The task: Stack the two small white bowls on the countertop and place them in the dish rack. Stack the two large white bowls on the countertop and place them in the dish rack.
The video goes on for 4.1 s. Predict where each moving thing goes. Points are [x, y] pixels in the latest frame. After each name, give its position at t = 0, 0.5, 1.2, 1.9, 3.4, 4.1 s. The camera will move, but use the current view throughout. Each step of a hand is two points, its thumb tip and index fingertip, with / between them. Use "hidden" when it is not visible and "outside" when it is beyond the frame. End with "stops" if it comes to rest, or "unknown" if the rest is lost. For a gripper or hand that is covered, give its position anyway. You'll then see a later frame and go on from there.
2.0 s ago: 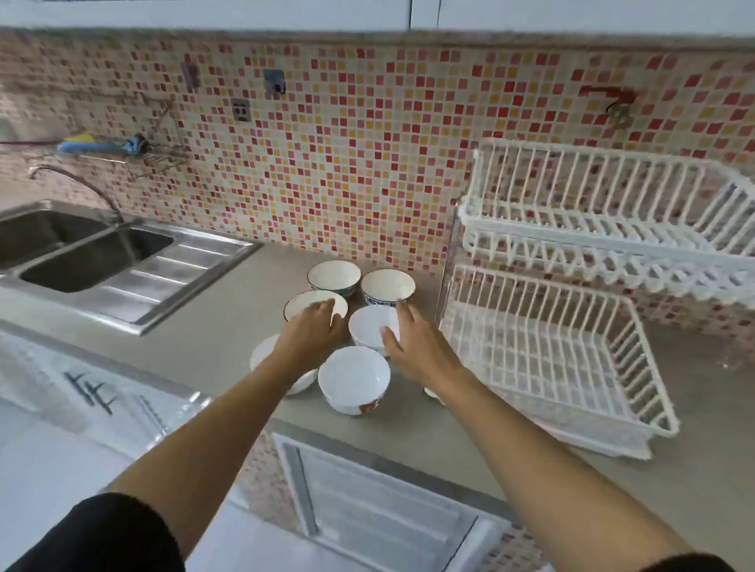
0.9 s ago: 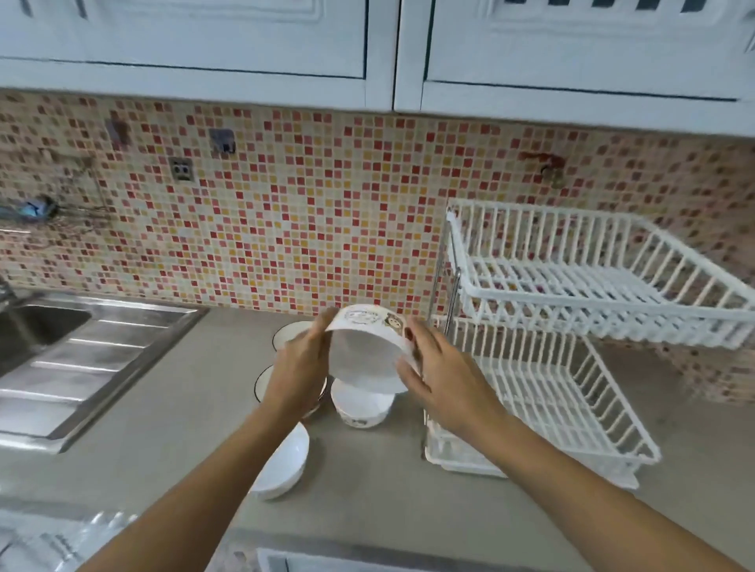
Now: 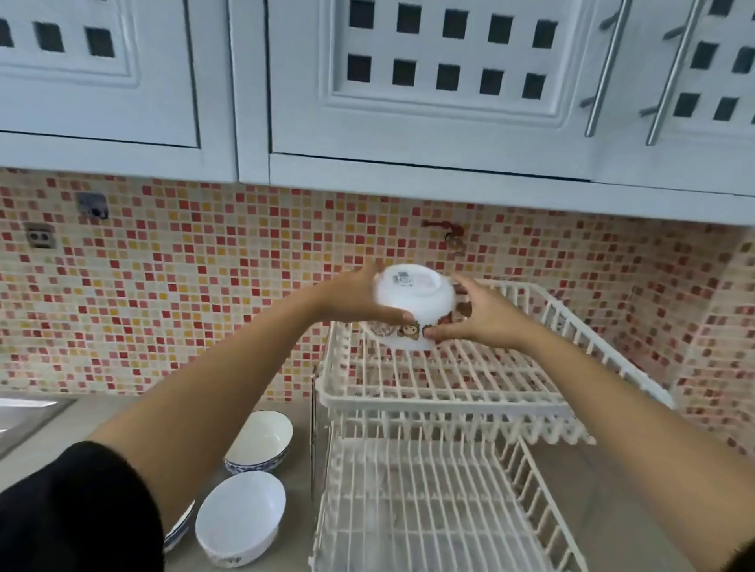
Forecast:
white bowl with cartoon print: [409, 307] [407, 337] [400, 355] [400, 355] [400, 355] hidden
white bowl with green cartoon print: outside outside outside outside [412, 318] [412, 340]
left hand: [413, 319]/[395, 271] [416, 352]/[393, 326] [160, 352]/[154, 347] outside [407, 334]/[387, 291] [346, 299]/[327, 258]
right hand: [423, 334]/[440, 273] [422, 360]/[420, 317] [169, 340]/[194, 301] outside [434, 346]/[440, 292] [366, 302]/[383, 251]

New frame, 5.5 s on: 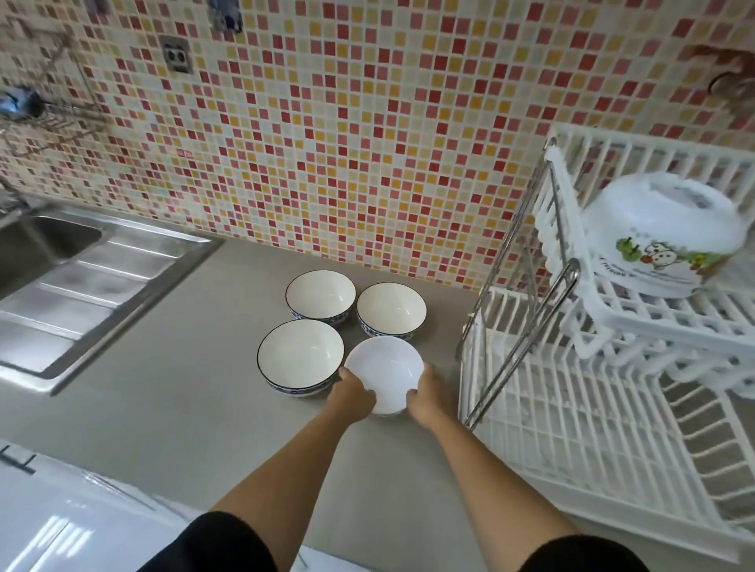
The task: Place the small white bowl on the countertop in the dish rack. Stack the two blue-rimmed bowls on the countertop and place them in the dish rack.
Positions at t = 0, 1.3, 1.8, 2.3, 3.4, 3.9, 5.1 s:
white bowl with cartoon print: [383, 374] outside [693, 226] [679, 238] [636, 235] stops
blue-rimmed bowl with geometric band: [301, 356] [301, 356] [301, 356] [301, 356] [297, 362] [305, 358] outside
left hand: [367, 393]/[338, 372] outside [716, 307]/[704, 178] outside/[711, 134] [271, 362]/[253, 341] [258, 365]/[251, 344] outside/[625, 75]
right hand: [413, 393]/[423, 365] outside outside outside [331, 358]/[358, 333] [337, 363]/[340, 360] unknown

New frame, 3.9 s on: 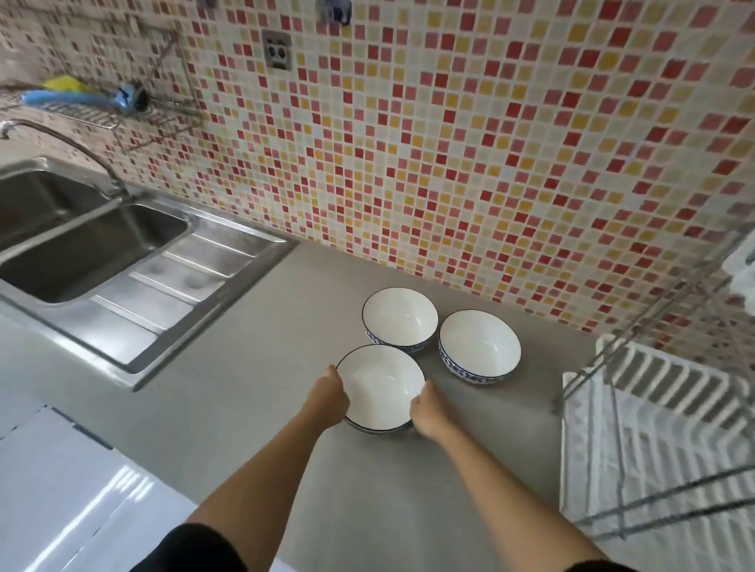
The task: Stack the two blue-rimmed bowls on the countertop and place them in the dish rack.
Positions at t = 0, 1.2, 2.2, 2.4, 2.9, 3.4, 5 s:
blue-rimmed bowl with geometric band: [380, 388] hidden outside outside outside outside outside

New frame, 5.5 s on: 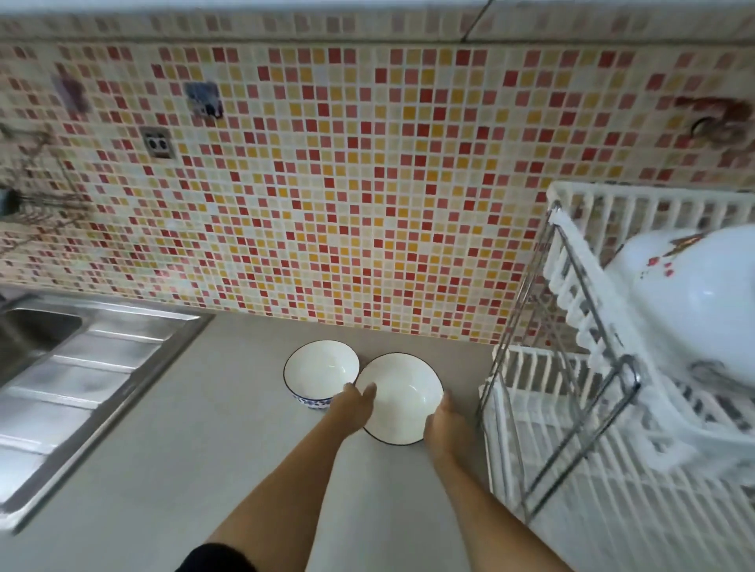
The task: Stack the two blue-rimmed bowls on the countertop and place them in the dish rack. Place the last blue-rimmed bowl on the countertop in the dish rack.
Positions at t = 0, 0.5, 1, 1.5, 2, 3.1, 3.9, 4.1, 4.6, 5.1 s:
blue-rimmed floral bowl: [399, 399] [357, 395] hidden hidden outside outside outside stops
left hand: [370, 383]/[352, 391] [300, 358]/[288, 324] unknown
right hand: [440, 411]/[444, 395] [414, 414]/[439, 357] unknown

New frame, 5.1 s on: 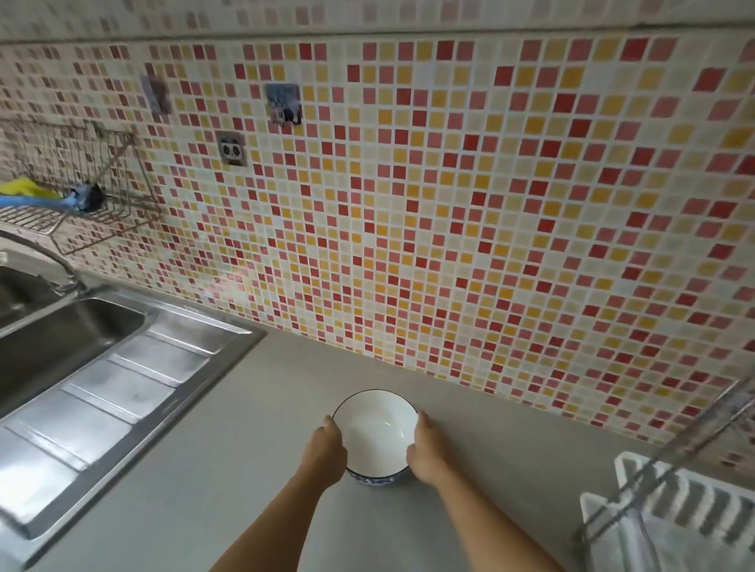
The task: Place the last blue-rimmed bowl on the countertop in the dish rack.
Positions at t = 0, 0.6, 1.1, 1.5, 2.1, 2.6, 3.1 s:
left hand: [327, 450]/[323, 428] [317, 457]/[291, 369] unknown
right hand: [417, 445]/[423, 406] [436, 440]/[482, 388] unknown

